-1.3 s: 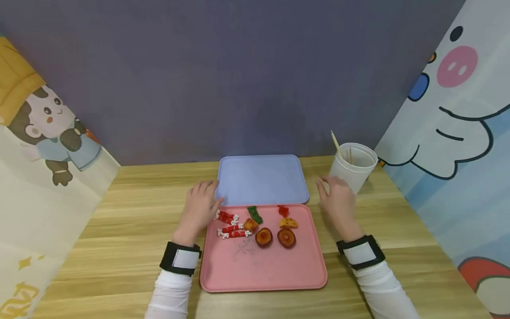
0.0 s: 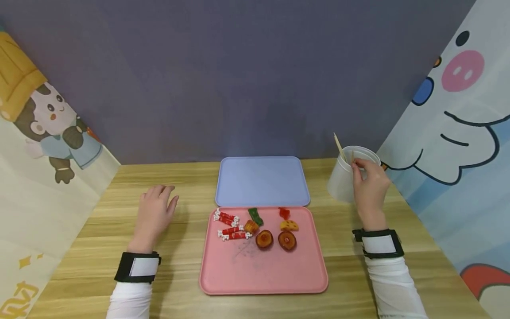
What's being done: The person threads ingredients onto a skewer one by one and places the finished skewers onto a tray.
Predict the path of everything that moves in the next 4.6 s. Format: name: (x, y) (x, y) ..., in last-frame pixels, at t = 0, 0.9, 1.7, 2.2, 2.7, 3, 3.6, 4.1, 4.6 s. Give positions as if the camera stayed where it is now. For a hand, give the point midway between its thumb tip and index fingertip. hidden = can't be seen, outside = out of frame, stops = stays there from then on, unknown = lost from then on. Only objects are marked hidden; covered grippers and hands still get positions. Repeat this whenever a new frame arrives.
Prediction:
thin bamboo skewer: hidden hidden (366, 165) (378, 169) (389, 167) (356, 169) (291, 193) (288, 193) (287, 193)
left hand: (176, 193) (176, 193) (195, 183) (210, 177) (225, 174) (243, 172) (274, 185) (283, 200) (281, 200)
right hand: (360, 161) (362, 162) (382, 154) (408, 151) (426, 154) (379, 159) (321, 177) (312, 182) (310, 182)

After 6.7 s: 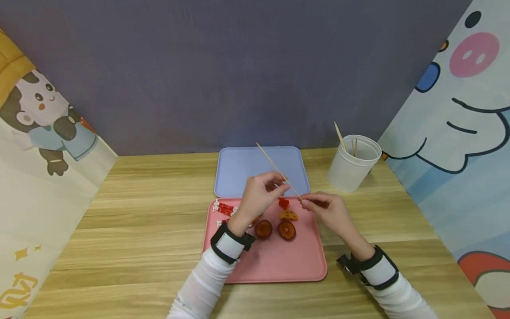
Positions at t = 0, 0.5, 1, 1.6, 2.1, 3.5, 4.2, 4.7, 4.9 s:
thin bamboo skewer: (280, 173) (302, 170) (315, 171) (318, 170) (318, 173) (284, 168) (281, 172) stops
brown mushroom cap: (286, 230) (286, 230) (286, 230) (290, 231) (291, 232) (241, 170) (235, 161) (238, 163) (239, 163)
left hand: (293, 187) (293, 221) (290, 235) (292, 236) (291, 236) (246, 169) (235, 158) (240, 158) (241, 158)
right hand: (305, 201) (326, 197) (339, 197) (343, 195) (344, 194) (322, 182) (321, 186) stops

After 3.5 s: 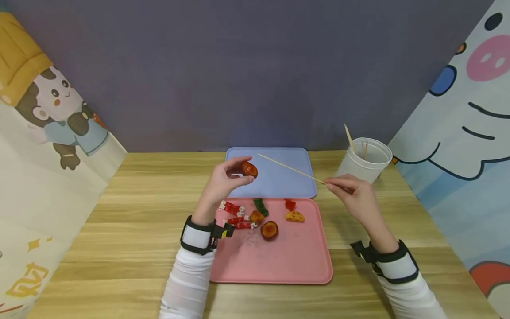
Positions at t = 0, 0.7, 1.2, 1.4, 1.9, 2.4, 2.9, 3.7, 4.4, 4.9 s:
thin bamboo skewer: (292, 169) (289, 173) (288, 175) (288, 175) (289, 175) (289, 176) (284, 178) (279, 179) (278, 180) (281, 183)
brown mushroom cap: (249, 169) (244, 160) (247, 162) (247, 162) (251, 162) (253, 163) (259, 168) (283, 183) (292, 189) (295, 192)
left hand: (254, 169) (243, 157) (248, 158) (249, 158) (251, 160) (251, 162) (259, 168) (285, 182) (295, 190) (296, 192)
right hand: (330, 184) (329, 188) (330, 189) (329, 189) (328, 190) (326, 192) (323, 196) (317, 199) stops

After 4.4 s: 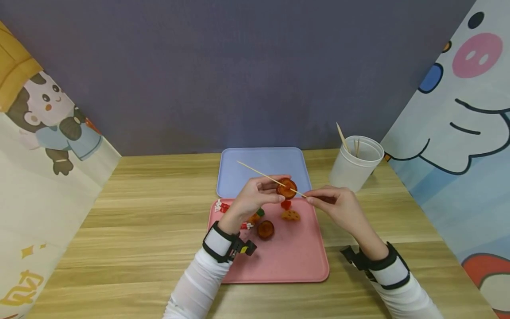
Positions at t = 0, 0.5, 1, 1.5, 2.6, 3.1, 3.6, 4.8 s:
thin bamboo skewer: (273, 179) (275, 182) (295, 183) (312, 185) (317, 185) (309, 180) (297, 174) (286, 172)
brown mushroom cap: (286, 188) (289, 191) (308, 192) (323, 194) (328, 193) (321, 188) (309, 183) (301, 182)
yellow lotus root slice: (290, 214) (290, 214) (290, 214) (290, 214) (292, 216) (283, 206) (267, 187) (242, 158)
left hand: (289, 189) (290, 191) (291, 203) (302, 216) (294, 220) (289, 211) (273, 190) (246, 159)
right hand: (310, 199) (312, 199) (329, 200) (345, 203) (350, 202) (343, 197) (332, 191) (323, 188)

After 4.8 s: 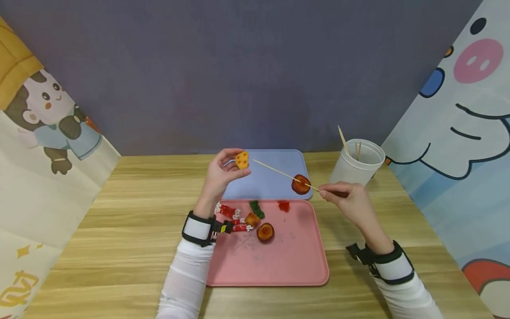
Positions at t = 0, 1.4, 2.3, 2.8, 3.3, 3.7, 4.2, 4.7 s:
thin bamboo skewer: (287, 175) (286, 179) (284, 181) (282, 183) (282, 184) (282, 184) (284, 186) (307, 187)
brown mushroom cap: (301, 184) (301, 188) (299, 190) (296, 191) (295, 193) (295, 193) (299, 195) (319, 195)
yellow lotus root slice: (242, 160) (249, 162) (262, 170) (274, 177) (280, 181) (282, 182) (285, 185) (308, 185)
left hand: (247, 161) (253, 162) (267, 171) (279, 178) (286, 182) (287, 184) (289, 187) (290, 198)
right hand: (324, 191) (323, 195) (321, 197) (318, 199) (317, 200) (317, 201) (320, 202) (340, 204)

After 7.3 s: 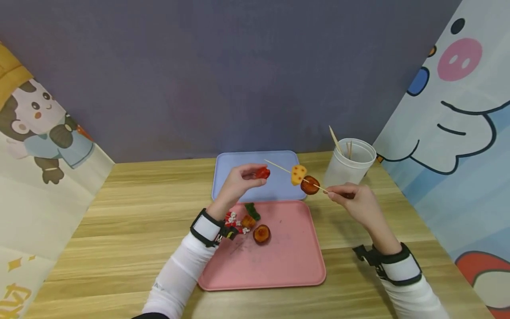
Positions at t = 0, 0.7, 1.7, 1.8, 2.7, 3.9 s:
red pepper piece: (263, 174) (250, 161) (246, 158) (248, 160) (251, 162) (260, 168)
left hand: (268, 174) (253, 161) (247, 159) (248, 160) (252, 161) (259, 166)

